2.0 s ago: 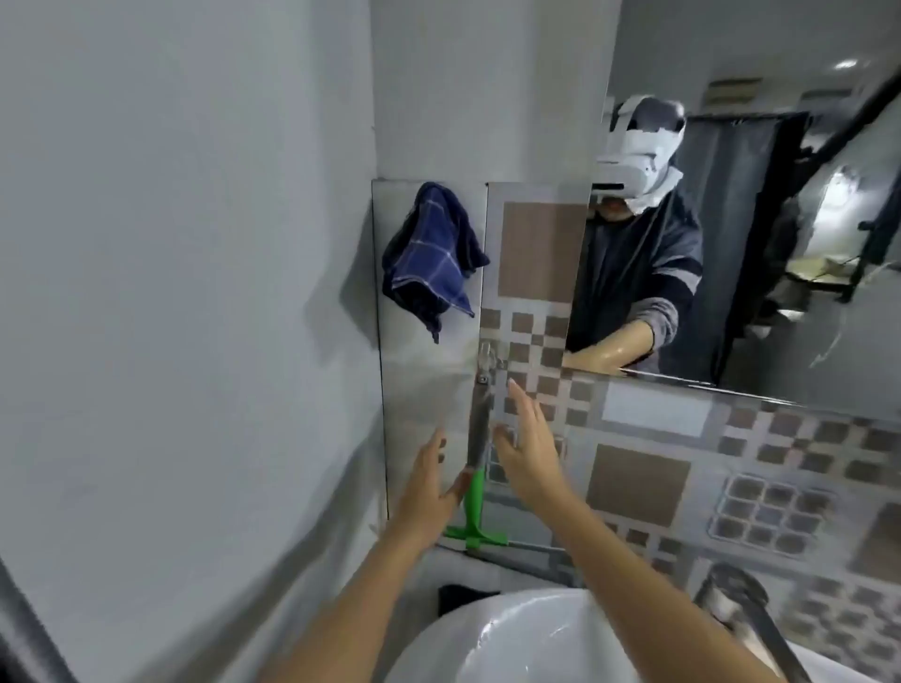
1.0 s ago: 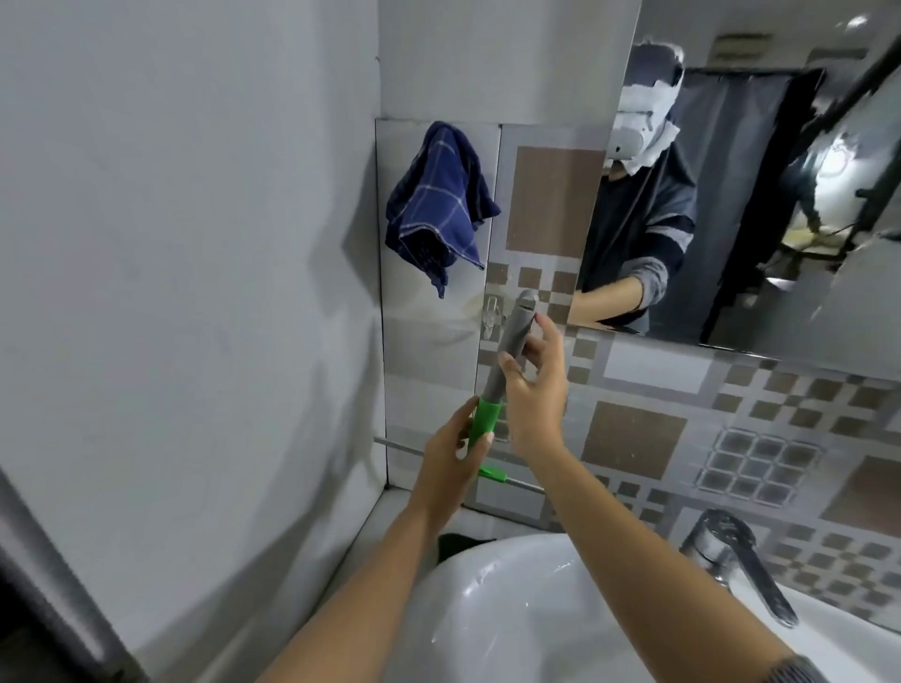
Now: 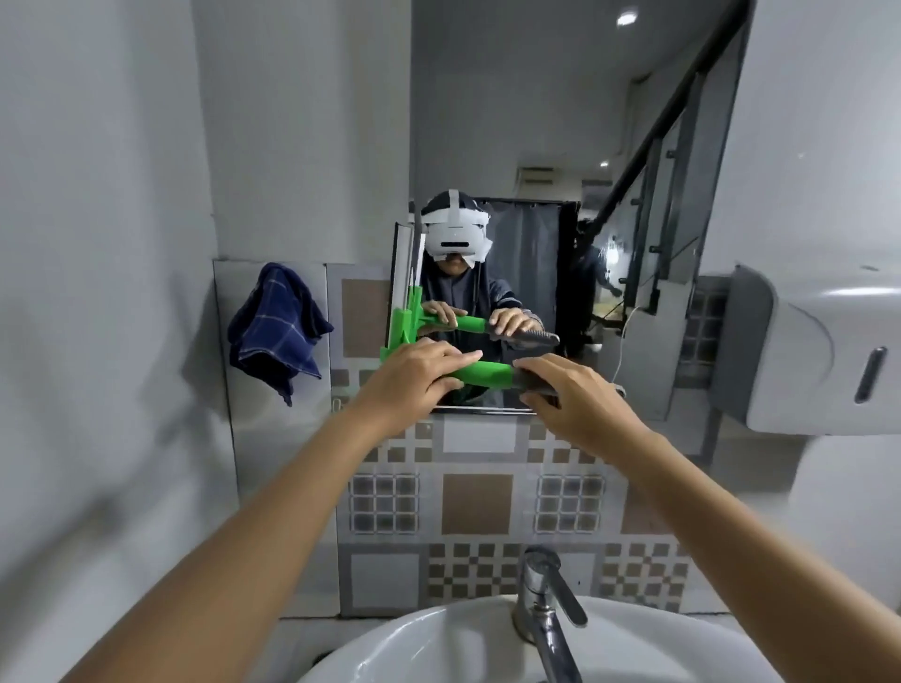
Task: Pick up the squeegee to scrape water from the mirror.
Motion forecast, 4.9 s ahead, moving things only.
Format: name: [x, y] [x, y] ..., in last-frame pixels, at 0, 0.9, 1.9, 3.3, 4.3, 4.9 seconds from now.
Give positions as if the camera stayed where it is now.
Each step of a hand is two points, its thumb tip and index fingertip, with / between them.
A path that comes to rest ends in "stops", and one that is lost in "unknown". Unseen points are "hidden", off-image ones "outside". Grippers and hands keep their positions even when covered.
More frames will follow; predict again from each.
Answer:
green and gray squeegee: [476, 373] [541, 48] [502, 17] [707, 45] [669, 137] [556, 166]
left hand: [457, 377]/[477, 341] [454, 198]/[433, 168] [468, 240]/[435, 183] [473, 235]/[434, 195] [464, 236]/[428, 193] [463, 251]/[432, 193]
right hand: [524, 391]/[512, 360] [572, 70]/[562, 39] [528, 26]/[522, 10] [731, 75]/[726, 79] [649, 168]/[648, 191] [535, 183]/[540, 210]

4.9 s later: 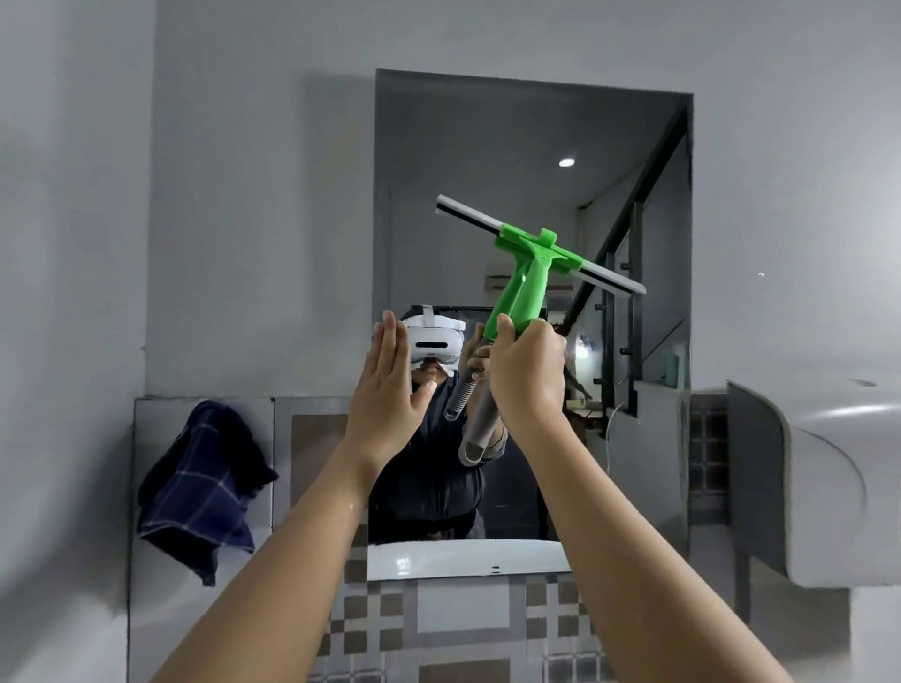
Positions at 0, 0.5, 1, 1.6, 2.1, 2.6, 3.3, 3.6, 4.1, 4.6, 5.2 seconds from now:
green and gray squeegee: [531, 293] [497, 317] [521, 322] [554, 324] [660, 326] [683, 356] [642, 396] [609, 394] [531, 398] [501, 411] [469, 438]
left hand: [434, 378]/[398, 317] [438, 410]/[402, 354] [440, 437]/[409, 382] [441, 439]/[401, 390] [444, 437]/[412, 391] [437, 440]/[400, 389] [440, 445]/[407, 387] [437, 458]/[411, 391] [425, 479]/[408, 410] [422, 481]/[404, 423] [431, 505]/[400, 449]
right hand: [509, 308]/[516, 334] [483, 351]/[503, 364] [534, 361]/[552, 342] [580, 342]/[586, 309] [700, 344]/[700, 323] [709, 384]/[720, 376] [628, 422]/[636, 444] [581, 395]/[569, 424] [504, 407]/[497, 445] [471, 429]/[482, 455] [461, 477]/[493, 452]

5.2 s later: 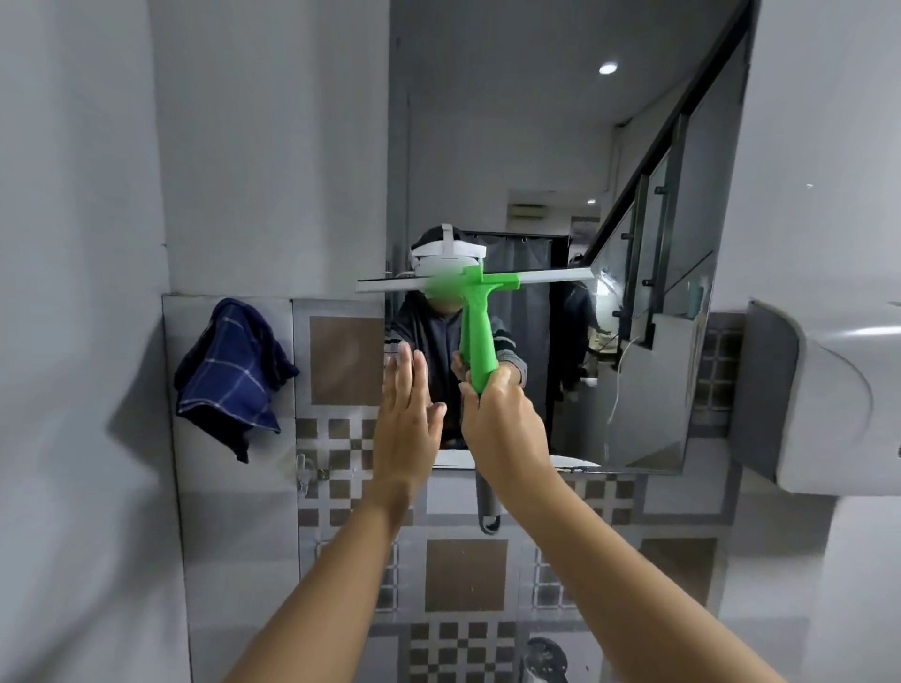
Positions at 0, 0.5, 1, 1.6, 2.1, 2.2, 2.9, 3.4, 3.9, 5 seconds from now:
green and gray squeegee: [480, 341] [516, 334] [565, 318] [651, 341] [674, 388] [676, 398] [634, 451] [561, 454] [471, 497] [570, 496]
left hand: [441, 406]/[413, 353] [450, 432]/[409, 385] [449, 434]/[407, 389] [452, 431]/[410, 389] [449, 436]/[409, 385] [443, 434]/[410, 384] [423, 357]/[403, 297] [422, 331]/[400, 270] [422, 317]/[399, 255] [433, 368]/[399, 320]
right hand: [470, 375]/[503, 356] [546, 370]/[559, 326] [611, 343]/[606, 295] [680, 365]/[688, 322] [689, 421]/[705, 403] [689, 435]/[708, 425] [609, 477]/[613, 503] [533, 460]/[527, 491] [439, 516]/[446, 534] [579, 533]/[595, 519]

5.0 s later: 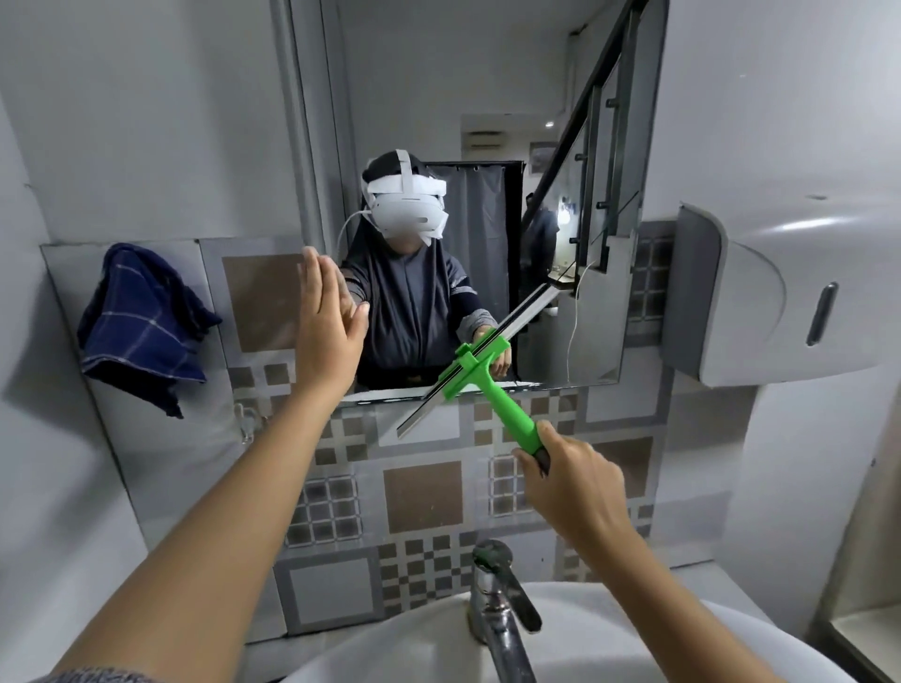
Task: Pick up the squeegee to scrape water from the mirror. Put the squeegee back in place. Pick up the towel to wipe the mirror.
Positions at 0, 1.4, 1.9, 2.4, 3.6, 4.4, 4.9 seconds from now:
green and gray squeegee: [508, 413] [506, 490] [281, 465] [155, 552] [234, 581] [197, 545] [197, 545]
blue plaid towel: [144, 327] [144, 327] [144, 327] [144, 327] [144, 327] [151, 328] [156, 283]
left hand: [365, 303]/[321, 254] [482, 490]/[507, 441] [295, 484]/[296, 432] [204, 556]/[180, 504] [248, 593]/[243, 558] [118, 276]/[112, 241] [139, 259]/[100, 205]
right hand: [516, 445]/[533, 431] [552, 504]/[537, 449] [370, 422]/[401, 362] [198, 482]/[251, 394] [244, 561]/[261, 488] [179, 292]/[177, 289] [166, 151]/[145, 158]

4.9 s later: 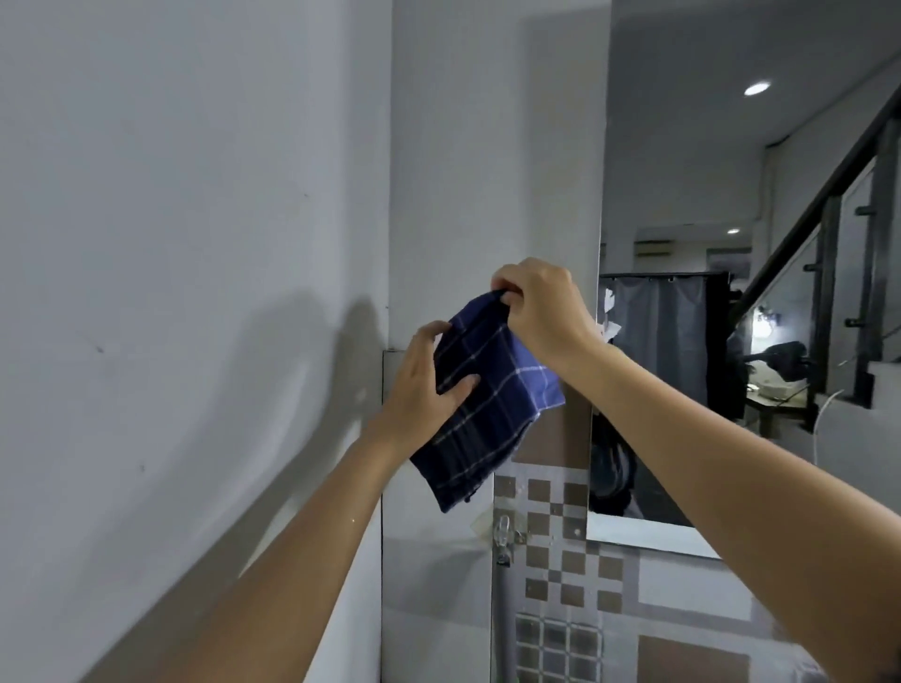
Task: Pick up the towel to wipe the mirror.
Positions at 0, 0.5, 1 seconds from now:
blue plaid towel: [483, 394] [625, 567] [638, 570]
left hand: [477, 373]/[458, 329] [619, 493]/[648, 449] [640, 527]/[652, 469]
right hand: [518, 288]/[497, 293] [654, 396]/[626, 384] [745, 603]/[738, 531]

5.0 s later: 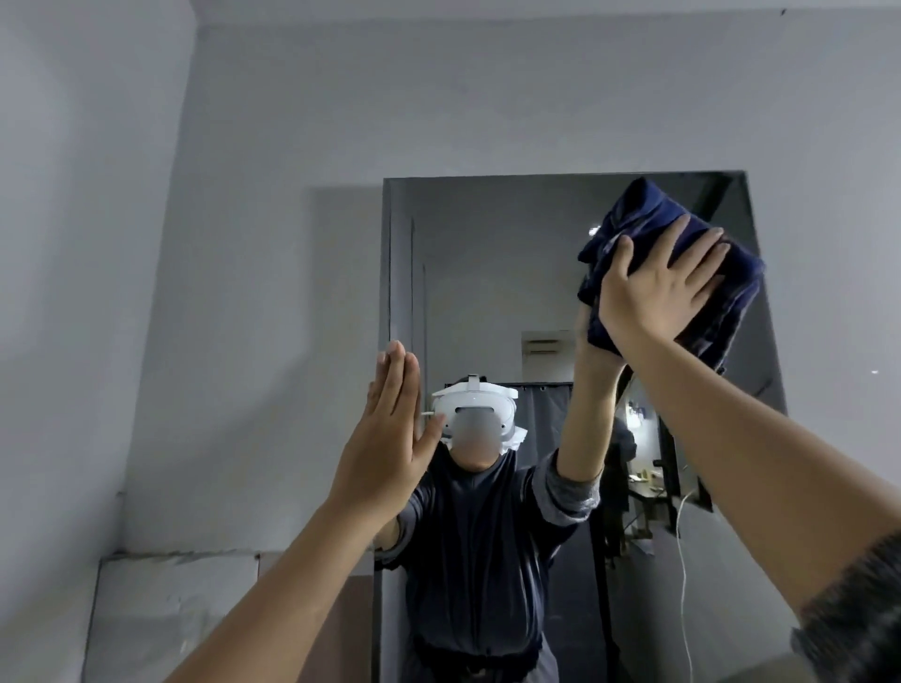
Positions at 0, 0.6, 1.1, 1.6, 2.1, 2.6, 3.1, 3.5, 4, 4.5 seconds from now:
blue plaid towel: [670, 275] [474, 302] [680, 314] [564, 359] [538, 381] [713, 397] [587, 461] [464, 469] [756, 496] [618, 557]
left hand: [443, 411]/[407, 351] [453, 472]/[412, 400] [459, 484]/[415, 408] [455, 542]/[417, 460] [449, 580]/[412, 500] [452, 578]/[414, 499] [451, 627]/[413, 549] [447, 669]/[409, 583] [442, 574]/[414, 500] [441, 438]/[421, 373]
right hand: [625, 238]/[687, 218] [428, 331]/[425, 273] [629, 291]/[667, 243] [506, 322]/[564, 292] [502, 421]/[482, 357] [664, 372]/[710, 328] [522, 427]/[577, 390] [423, 525]/[403, 460] [700, 486]/[726, 420] [556, 521]/[612, 484]

